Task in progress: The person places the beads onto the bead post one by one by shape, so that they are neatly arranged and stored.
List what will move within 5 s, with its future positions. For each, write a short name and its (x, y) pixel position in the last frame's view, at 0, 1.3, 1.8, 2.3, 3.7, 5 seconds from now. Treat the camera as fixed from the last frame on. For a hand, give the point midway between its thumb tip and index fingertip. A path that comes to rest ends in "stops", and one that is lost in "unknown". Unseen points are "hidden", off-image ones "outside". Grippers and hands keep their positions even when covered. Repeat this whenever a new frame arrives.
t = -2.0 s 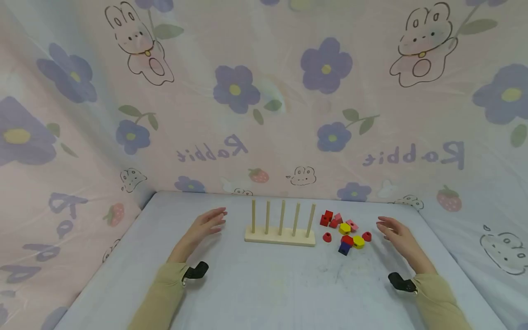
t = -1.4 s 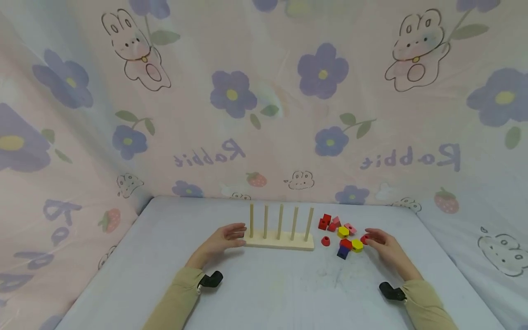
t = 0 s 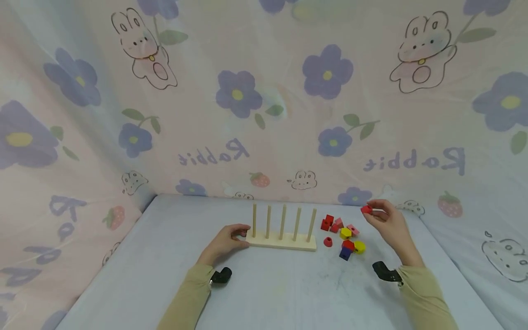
red round bead: (366, 210) (261, 202) (254, 202) (255, 209) (254, 235) (254, 235)
right hand: (370, 210) (262, 202) (255, 203) (257, 206) (274, 241) (331, 241)

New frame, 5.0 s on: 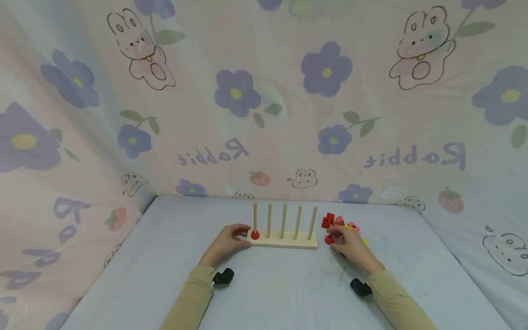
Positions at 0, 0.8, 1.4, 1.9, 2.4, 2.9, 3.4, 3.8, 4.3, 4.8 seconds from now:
red round bead: (329, 240) (331, 237) (322, 192) (278, 193) (259, 203) (255, 203) (255, 214) (255, 224) (255, 230) (255, 231)
right hand: (332, 240) (334, 238) (326, 192) (281, 194) (259, 203) (255, 205) (258, 213) (258, 223) (260, 229) (274, 235)

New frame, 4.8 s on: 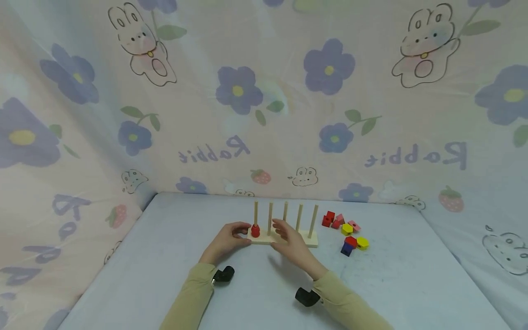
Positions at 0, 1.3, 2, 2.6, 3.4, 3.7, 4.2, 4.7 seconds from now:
red round bead: (336, 225) (336, 225) (333, 227) (331, 228) (330, 214) (326, 198) (299, 185) (263, 198)
right hand: (275, 233) (337, 222) (336, 230) (332, 232) (332, 217) (327, 200) (301, 187) (263, 199)

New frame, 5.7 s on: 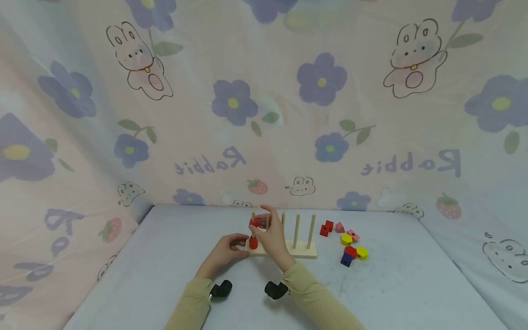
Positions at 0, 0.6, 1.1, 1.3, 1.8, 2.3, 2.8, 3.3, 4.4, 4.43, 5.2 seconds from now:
red round bead: (253, 224) (254, 235) stops
dark purple cube bead: (346, 260) (346, 260) (346, 260) (346, 260) (346, 260) (346, 260) (346, 260) (346, 260) (327, 216) (326, 215) (284, 205)
right hand: (256, 217) (255, 235) (271, 247) (285, 254) (325, 248) (345, 247) (347, 259) (346, 261) (328, 218) (328, 217) (288, 206)

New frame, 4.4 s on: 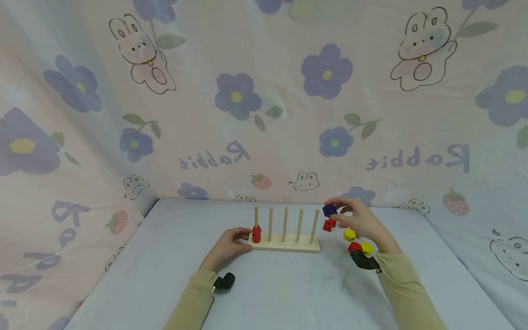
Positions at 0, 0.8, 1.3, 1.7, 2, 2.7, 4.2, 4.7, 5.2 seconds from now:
dark purple cube bead: (329, 211) (287, 200) (273, 203) (270, 206) (270, 221) (269, 237) stops
right hand: (331, 212) (291, 201) (275, 203) (273, 206) (274, 221) (276, 235) (337, 228) (331, 223) (329, 226)

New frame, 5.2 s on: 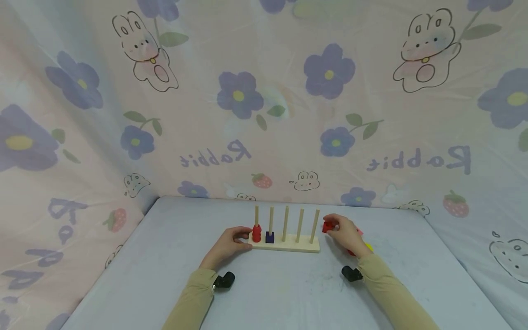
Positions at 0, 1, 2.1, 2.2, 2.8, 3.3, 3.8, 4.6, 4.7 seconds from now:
red cube bead: (328, 226) (331, 225) (293, 197) (288, 199) (276, 204) (272, 205) (271, 210) (269, 229) (269, 230)
right hand: (330, 226) (333, 224) (295, 197) (290, 200) (276, 204) (274, 204) (273, 210) (273, 228) (274, 229)

